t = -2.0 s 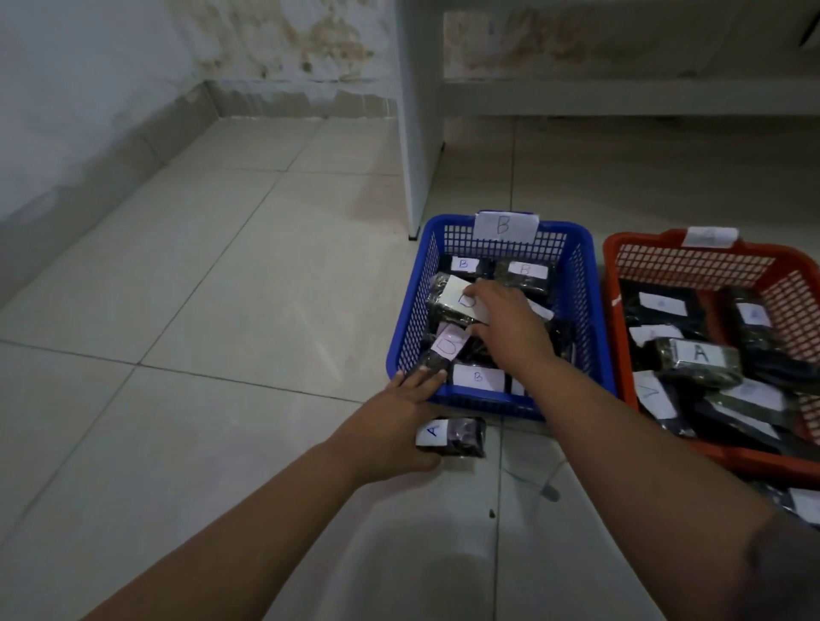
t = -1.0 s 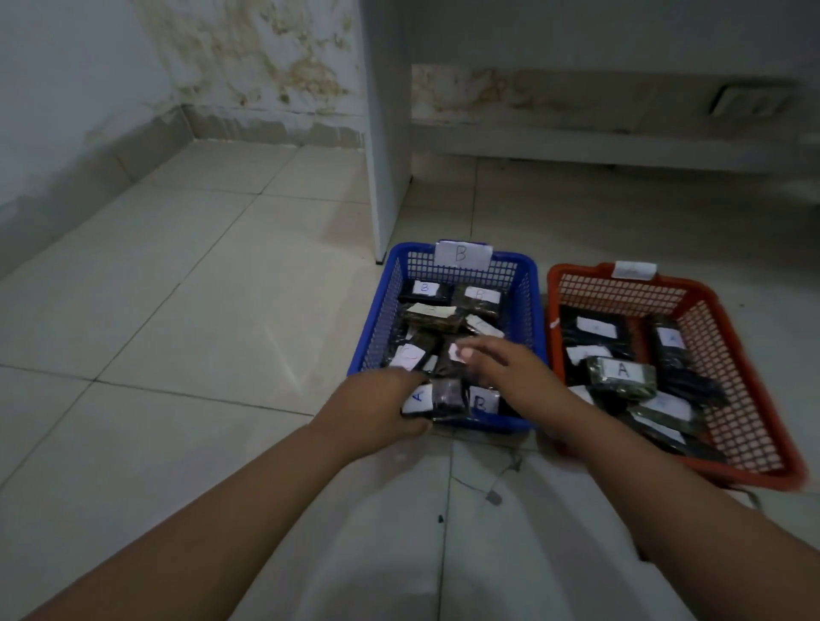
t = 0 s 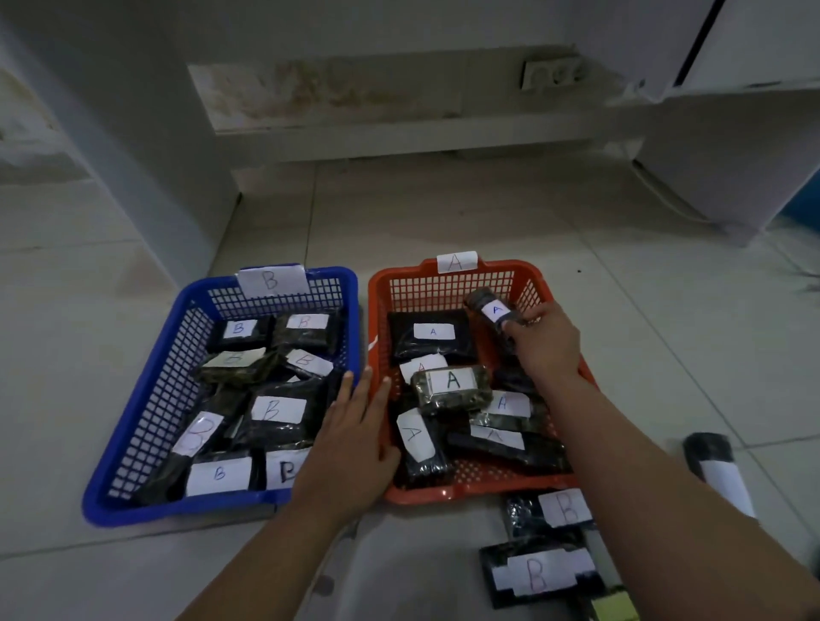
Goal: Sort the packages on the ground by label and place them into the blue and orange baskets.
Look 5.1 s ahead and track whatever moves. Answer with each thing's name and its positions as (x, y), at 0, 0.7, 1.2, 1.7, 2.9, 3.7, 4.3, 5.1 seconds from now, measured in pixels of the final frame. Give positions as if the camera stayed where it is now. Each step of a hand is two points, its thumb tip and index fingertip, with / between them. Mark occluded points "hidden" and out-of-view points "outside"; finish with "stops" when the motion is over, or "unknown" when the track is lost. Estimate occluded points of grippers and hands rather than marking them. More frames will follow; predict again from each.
small dark package with blue A label: (495, 311) (482, 327) stops
slim brownish package with blue A label: hidden hidden hidden outside outside (153, 375) (135, 363) (266, 338)
wide black package with white B label: hidden hidden hidden outside outside (338, 411) (290, 336) hidden
left hand: (394, 433)/(385, 363) (394, 435)/(382, 365) outside/(303, 591) outside outside (183, 399)/(145, 383) (151, 385)/(97, 350) (286, 351)/(225, 303)
right hand: (509, 318)/(525, 316) (509, 379)/(517, 363) (470, 475)/(467, 455) outside outside/(313, 549) (324, 435)/(360, 395) (284, 356)/(308, 328) (275, 305)/(273, 307)

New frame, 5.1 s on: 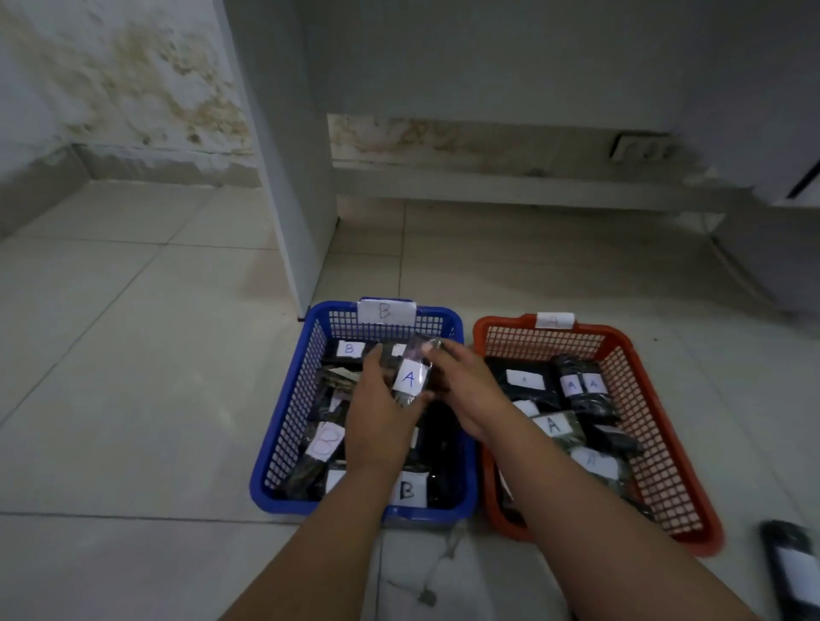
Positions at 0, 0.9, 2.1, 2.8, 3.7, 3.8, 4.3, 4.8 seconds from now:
slim brownish package with blue A label: (411, 374) (511, 374) (504, 386) stops
long black package with wide white B label: hidden hidden hidden outside (330, 422) (304, 404) (325, 404) (320, 402)
dark package with yellow B label: outside outside outside outside (541, 366) (518, 335) (426, 373) (419, 386)
left hand: (431, 389)/(384, 339) (512, 483)/(498, 423) outside outside/(599, 589) (308, 462)/(302, 410) (295, 446)/(277, 401) (325, 426)/(307, 408) (330, 417)/(306, 410)
right hand: (423, 347)/(416, 346) (527, 371)/(531, 359) outside/(764, 619) outside/(725, 604) (529, 401)/(541, 335) (497, 356)/(524, 305) (416, 396)/(423, 346) (401, 401)/(429, 356)

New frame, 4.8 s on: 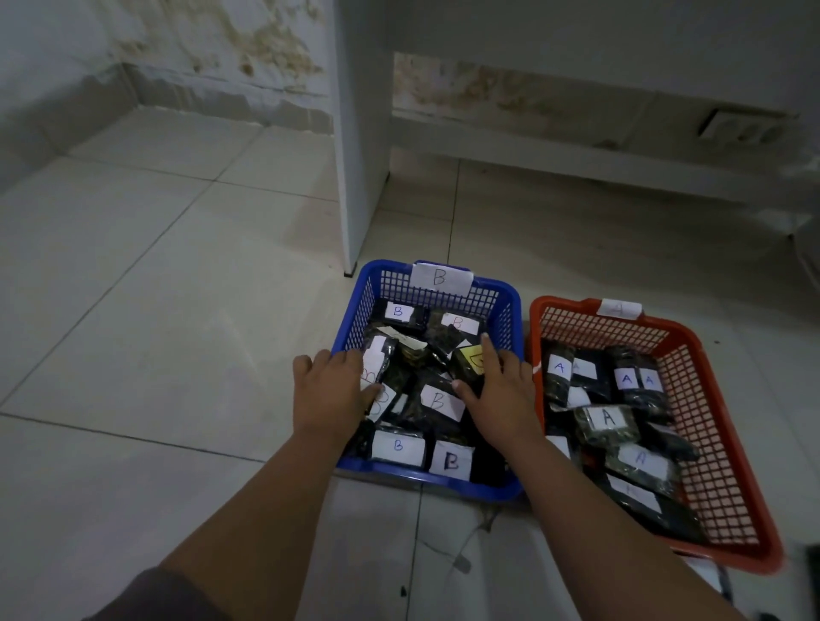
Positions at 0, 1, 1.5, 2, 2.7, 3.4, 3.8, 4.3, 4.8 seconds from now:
long black package with wide white B label: (373, 362) (361, 383) stops
shiny dark package with red B label: (702, 576) (702, 576) (704, 577) outside (474, 358) (404, 306) (413, 310) stops
slim black package with white B label: outside outside outside outside (610, 392) (464, 314) (460, 328) stops
left hand: (381, 379)/(358, 369) outside/(700, 619) outside/(690, 572) outside/(676, 602) (454, 391)/(456, 349) (378, 312)/(387, 302) (390, 327)/(396, 311) (428, 387)/(443, 362) outside
right hand: (456, 373)/(488, 330) outside outside outside (604, 388)/(594, 362) (464, 312)/(473, 304) (473, 345)/(480, 339) (541, 389)/(528, 372) outside

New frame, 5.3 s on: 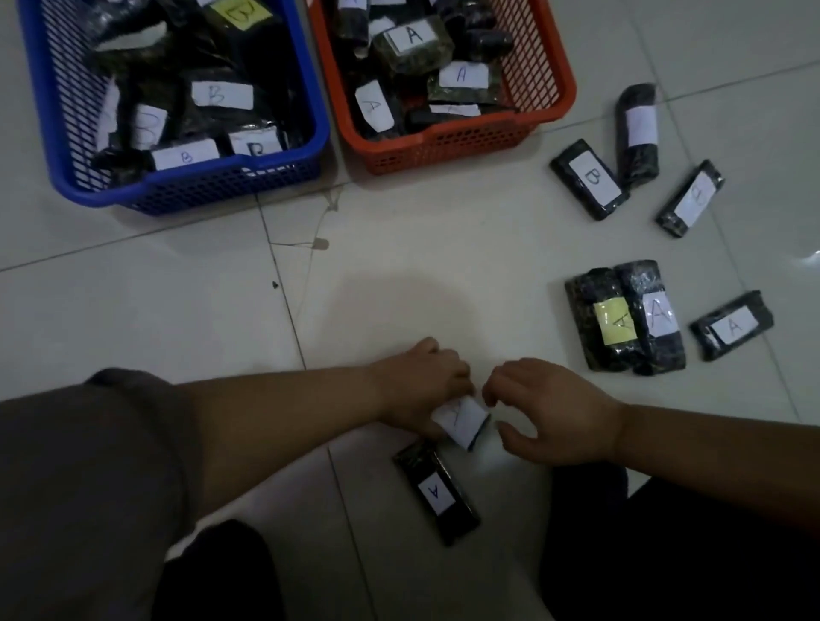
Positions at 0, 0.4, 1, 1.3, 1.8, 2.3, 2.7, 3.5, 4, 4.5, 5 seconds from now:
short package covered by large red A label: (461, 419) (350, 309) (305, 135) (266, 51) (388, 50) (453, 95) (436, 87) (448, 81) stops
long black package with blue A label: (437, 493) (441, 497) (423, 192) (432, 7) outside outside outside outside stops
flat black package with black B label: (591, 179) (591, 179) (591, 179) (591, 179) (591, 179) (591, 179) (591, 179) (591, 179) (596, 185) (578, 203) (579, 24)
left hand: (450, 433)/(463, 398) (352, 330)/(357, 291) (308, 168)/(292, 96) (283, 92)/(241, 1) (396, 76)/(373, 3) (464, 111)/(449, 54) (409, 79)/(393, 39) (485, 78)/(485, 32) (595, 182)/(622, 149) (575, 200)/(612, 159) (598, 60)/outside
right hand: (494, 423)/(490, 401) (444, 473)/(428, 486) (428, 225)/(420, 170) (388, 41)/outside outside outside outside (568, 82)/(565, 67) (696, 147)/(696, 126) (654, 131)/(674, 109) (616, 159)/(637, 148)

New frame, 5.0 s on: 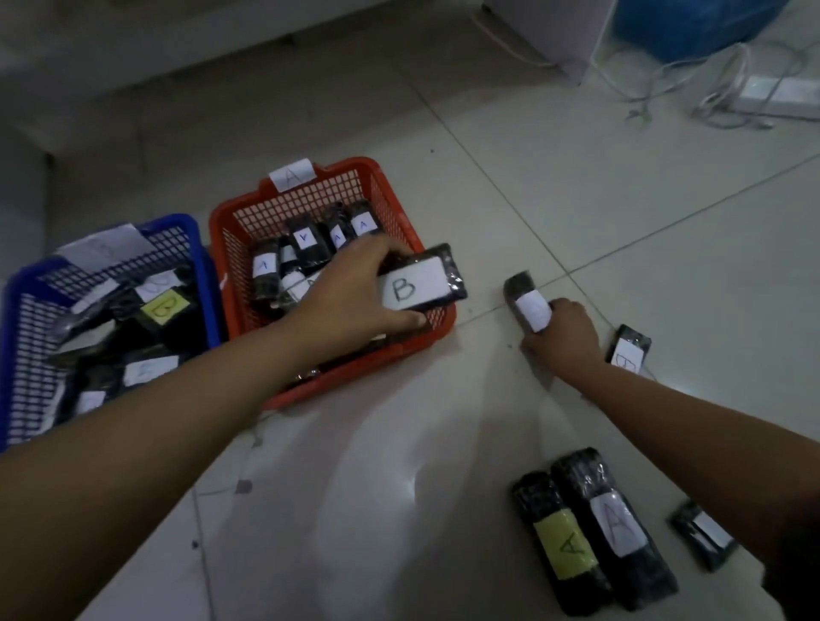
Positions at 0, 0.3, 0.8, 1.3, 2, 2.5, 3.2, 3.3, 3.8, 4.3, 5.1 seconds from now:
flat black package with black B label: (418, 282) (252, 223) (45, 371) (107, 384) stops
dark roll package with plain white label: (532, 307) (451, 217) (212, 253) (179, 286) (282, 254) (277, 254) stops
large black package with yellow A label: (564, 544) (564, 544) (564, 544) (564, 544) (564, 544) (564, 544) (564, 544) (564, 544) (544, 552) (450, 401) (244, 276)
large black package with white A label: (616, 526) (616, 526) (616, 526) (616, 526) (616, 526) (616, 526) (616, 526) (616, 526) (616, 526) (612, 532) (409, 208)
left hand: (430, 319)/(418, 255) (267, 260)/(243, 184) (67, 399)/(44, 345) (115, 401)/(103, 351) (47, 367)/(51, 318) (89, 308)/(86, 272) (508, 387)/(523, 360) (557, 452)/(569, 420) (502, 566)/(533, 529) (432, 423)/(455, 371) (260, 305)/(233, 260)
right hand: (529, 339)/(548, 325) (435, 254)/(453, 237) (203, 291)/(215, 251) (169, 321)/(166, 271) (279, 259)/(272, 243) (284, 262)/(286, 203) (569, 349)/(554, 322) (600, 375)/(581, 349) (592, 451)/(569, 405) (563, 529)/(567, 448) (384, 192)/(420, 149)

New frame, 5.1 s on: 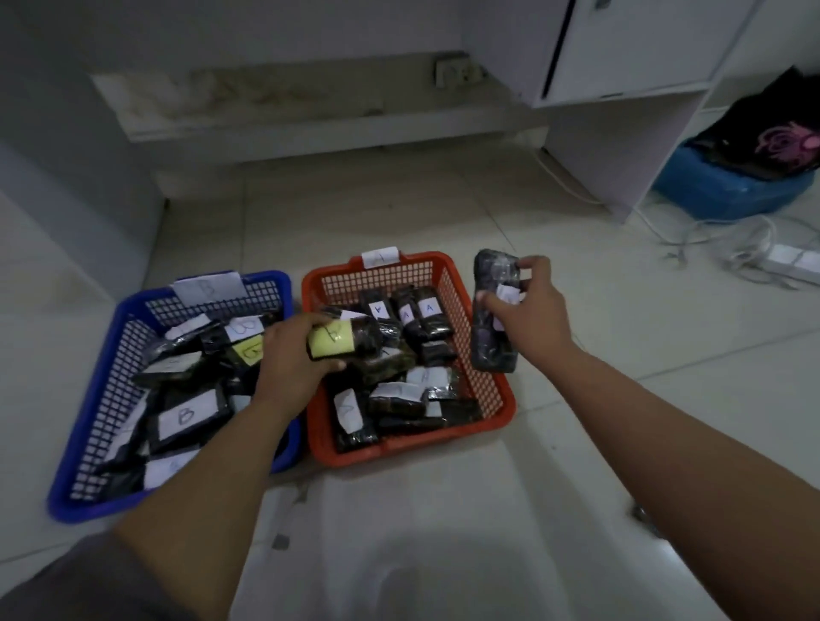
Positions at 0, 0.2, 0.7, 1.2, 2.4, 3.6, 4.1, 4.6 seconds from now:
large black package with yellow A label: (337, 338) (352, 367) (373, 399) (362, 407) (366, 400) stops
large black package with white A label: (497, 310) (440, 347) (441, 367) (449, 376) stops
flat black package with red A label: outside outside outside outside (741, 616) (342, 332) (309, 292) (356, 349)
slim package with pinkish red B label: (672, 491) (672, 491) (672, 491) (672, 491) (670, 493) (509, 317) (383, 295) (392, 345)
left hand: (345, 366)/(331, 323) (349, 392)/(354, 345) (360, 425)/(375, 380) (391, 394)/(400, 358) outside/(699, 599) (308, 368)/(332, 314) (302, 322)/(292, 282) (334, 355)/(345, 312)
right hand: (479, 293)/(513, 266) (422, 356)/(440, 318) (439, 372)/(438, 347) (506, 385)/(496, 355) (712, 524)/(684, 456) (502, 319)/(520, 288) (382, 295)/(400, 256) (400, 334)/(407, 311)

